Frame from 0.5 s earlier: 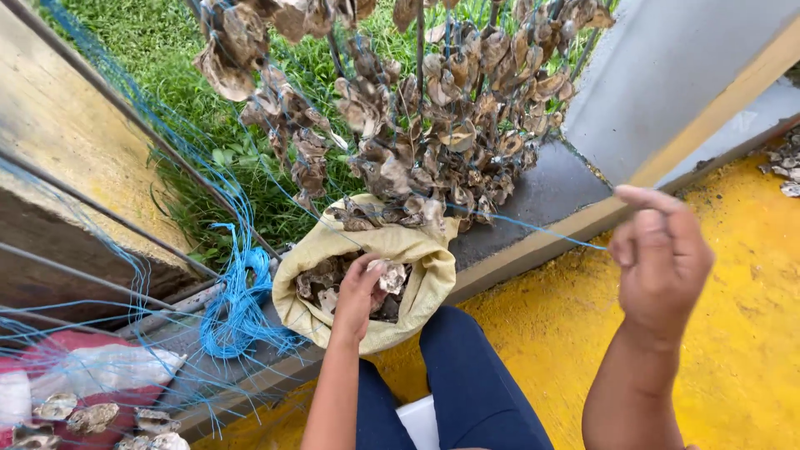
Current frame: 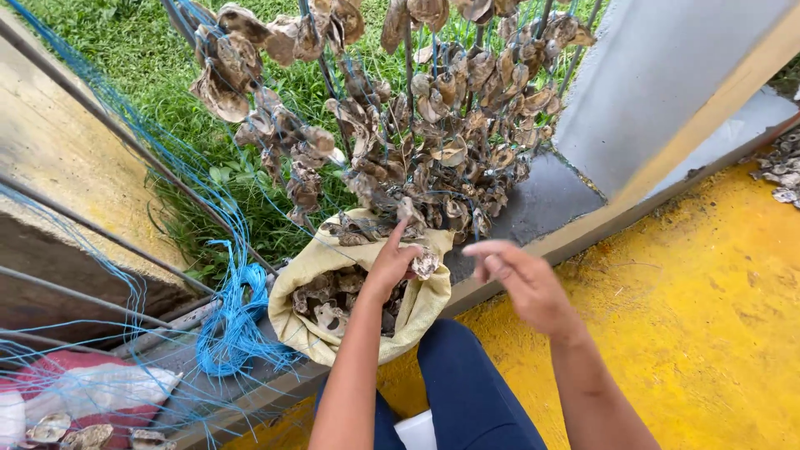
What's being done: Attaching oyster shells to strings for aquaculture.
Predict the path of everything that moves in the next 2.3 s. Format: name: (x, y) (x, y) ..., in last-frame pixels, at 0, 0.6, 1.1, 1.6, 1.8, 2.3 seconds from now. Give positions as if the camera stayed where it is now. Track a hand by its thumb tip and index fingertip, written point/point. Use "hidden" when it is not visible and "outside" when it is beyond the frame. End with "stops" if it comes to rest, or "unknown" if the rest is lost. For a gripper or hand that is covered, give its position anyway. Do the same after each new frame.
white oyster shell: (425, 264) (434, 220) (410, 272) (418, 269) (446, 262) (395, 274)
blue string with oyster shells: (475, 231) (495, 237) (445, 295) (450, 283) (457, 275) (445, 270)
left hand: (419, 250)/(407, 219) (430, 260)/(436, 232) (402, 268)/(409, 259) (411, 262)/(418, 239) (439, 245)/(447, 239) (389, 255)/(401, 253)
right hand: (494, 257)/(472, 249) (786, 302)/(750, 312) (507, 283)/(493, 282) (525, 306)/(531, 310) (527, 280)/(527, 282) (455, 251)/(462, 221)

